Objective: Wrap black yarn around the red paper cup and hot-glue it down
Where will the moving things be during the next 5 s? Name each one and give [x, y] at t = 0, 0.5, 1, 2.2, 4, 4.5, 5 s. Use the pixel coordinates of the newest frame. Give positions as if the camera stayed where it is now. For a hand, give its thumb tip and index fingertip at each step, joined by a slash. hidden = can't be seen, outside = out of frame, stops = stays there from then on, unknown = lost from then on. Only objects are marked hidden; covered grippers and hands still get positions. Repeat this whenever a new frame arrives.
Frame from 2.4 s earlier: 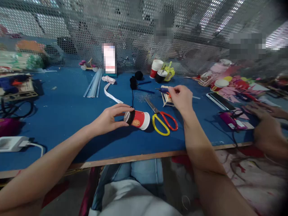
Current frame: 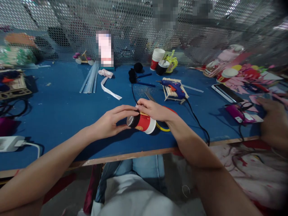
red paper cup: [142, 122] [141, 122] [139, 122] [138, 119] [138, 116] [137, 115] [134, 112]
blue hot glue gun: [176, 88] [176, 88] [176, 88] [176, 88] [175, 86] [176, 78] [162, 97]
black yarn: [135, 98] [135, 98] [134, 98] [133, 95] [133, 90] stops
left hand: [131, 125]/[139, 115] [131, 129]/[137, 110] [133, 122]/[132, 114] [131, 124]/[134, 111] [131, 124]/[133, 109] [128, 121]/[133, 107] [126, 118]/[129, 104]
right hand: [135, 107]/[138, 109] [136, 106]/[139, 108] [136, 107]/[139, 110] [135, 105]/[138, 108] [174, 89]/[177, 88] [176, 89]/[179, 83] [156, 106]/[156, 106]

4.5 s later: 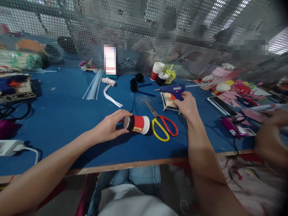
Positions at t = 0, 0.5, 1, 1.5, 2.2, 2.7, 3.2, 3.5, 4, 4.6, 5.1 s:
blue hot glue gun: [174, 91] [161, 108] [158, 117] [158, 118] [157, 122] [159, 118] [160, 118] [159, 116] [160, 117] [159, 121] [160, 118]
right hand: [174, 101]/[177, 95] [155, 116]/[155, 117] [155, 123]/[157, 127] [156, 125]/[154, 126] [155, 127]/[157, 128] [156, 123]/[154, 124] [158, 124]/[155, 125] [156, 123]/[157, 125] [159, 124]/[155, 125] [159, 124]/[156, 128] [157, 124]/[157, 126]

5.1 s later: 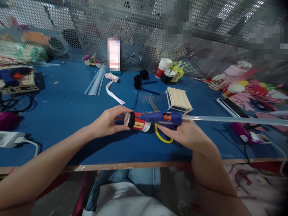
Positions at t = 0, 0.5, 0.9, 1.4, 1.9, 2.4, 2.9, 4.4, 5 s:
red paper cup: [137, 122] [138, 121] [138, 121] [140, 124] [144, 131] [142, 130] [145, 135] [142, 130] [142, 128]
blue hot glue gun: [164, 119] [171, 103] [182, 93] [175, 94] [181, 100] stops
black yarn: [137, 98] [137, 98] [137, 98] [137, 98] [139, 105] [148, 107] [145, 107] [139, 103] [139, 102]
left hand: [129, 129]/[133, 113] [129, 129]/[134, 113] [129, 129]/[134, 113] [130, 131]/[136, 115] [131, 137]/[140, 121] [133, 135]/[135, 119] [134, 141]/[139, 124] [133, 131]/[135, 120] [134, 134]/[139, 120]
right hand: [160, 125]/[160, 126] [163, 111]/[165, 110] [178, 94]/[183, 101] [173, 94]/[171, 97] [135, 111]/[136, 115] [148, 99]/[152, 105] [143, 104]/[148, 109] [137, 113]/[142, 117] [138, 110]/[143, 114]

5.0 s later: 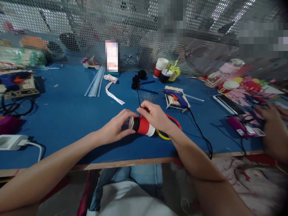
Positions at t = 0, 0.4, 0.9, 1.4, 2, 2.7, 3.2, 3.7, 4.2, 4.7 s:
red paper cup: [142, 126] [144, 128] [141, 124] [140, 122] [137, 117] [136, 118] [136, 117] [136, 117] [138, 120] [138, 120]
blue hot glue gun: [178, 97] [178, 97] [177, 95] [179, 88] [164, 107] [160, 114] [160, 117] [160, 117] [161, 114] [162, 113]
left hand: [135, 132]/[139, 118] [136, 134]/[142, 121] [133, 130]/[137, 117] [132, 128]/[136, 116] [129, 123]/[134, 112] [129, 122]/[133, 111] [129, 123]/[132, 110] [129, 123]/[132, 110] [130, 123]/[134, 113] [129, 123]/[135, 117]
right hand: [138, 109]/[143, 113] [136, 107]/[140, 113] [176, 98]/[179, 99] [178, 99]/[180, 93] [158, 116]/[163, 121] [159, 121]/[155, 122] [158, 122]/[155, 123] [158, 122]/[158, 125] [158, 119]/[156, 120] [158, 119]/[157, 119]

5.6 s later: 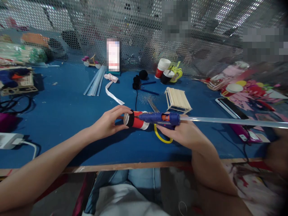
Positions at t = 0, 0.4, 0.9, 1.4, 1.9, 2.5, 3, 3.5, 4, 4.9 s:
red paper cup: [136, 121] [135, 119] [137, 123] [138, 121] [138, 121] [142, 126] [141, 126] [142, 131] stops
blue hot glue gun: [162, 119] [161, 121] [162, 118] [166, 109] [180, 93] [181, 99] stops
black yarn: [137, 99] [137, 99] [137, 99] [137, 99] [137, 99] [138, 100] [146, 106] [146, 107] [144, 107] [139, 104]
left hand: [129, 126]/[133, 114] [129, 126]/[131, 113] [129, 128]/[133, 115] [129, 127]/[135, 117] [129, 128]/[134, 117] [130, 130]/[138, 122] [131, 133]/[136, 116] [132, 137]/[137, 120] [133, 140]/[139, 124] [131, 134]/[140, 128]
right hand: [160, 124]/[159, 125] [158, 127]/[159, 129] [161, 123]/[159, 125] [160, 117]/[162, 117] [178, 95]/[182, 99] [137, 108]/[138, 119] [146, 104]/[146, 105] [145, 103]/[148, 105] [143, 105]/[146, 107] [137, 115]/[141, 119]

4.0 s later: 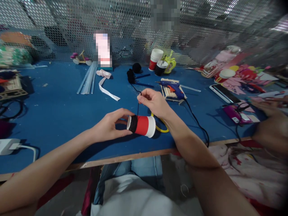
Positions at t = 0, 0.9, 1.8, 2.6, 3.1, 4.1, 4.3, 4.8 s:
red paper cup: [141, 125] [141, 124] [138, 123] [138, 120] [139, 121] [138, 119] [138, 119] [135, 114]
black yarn: [139, 99] [133, 97] [132, 97] [132, 97] [133, 97] [133, 94] stops
left hand: [131, 133]/[135, 116] [128, 127]/[137, 120] [129, 126]/[133, 111] [130, 127]/[133, 111] [131, 127]/[134, 113] [130, 125]/[133, 111] [130, 125]/[133, 111] [127, 121]/[130, 107]
right hand: [137, 97]/[141, 99] [133, 109]/[137, 112] [133, 107]/[137, 110] [133, 105]/[137, 108] [132, 104]/[136, 106] [172, 92]/[175, 91] [175, 91]/[178, 88] [163, 96]/[166, 99]

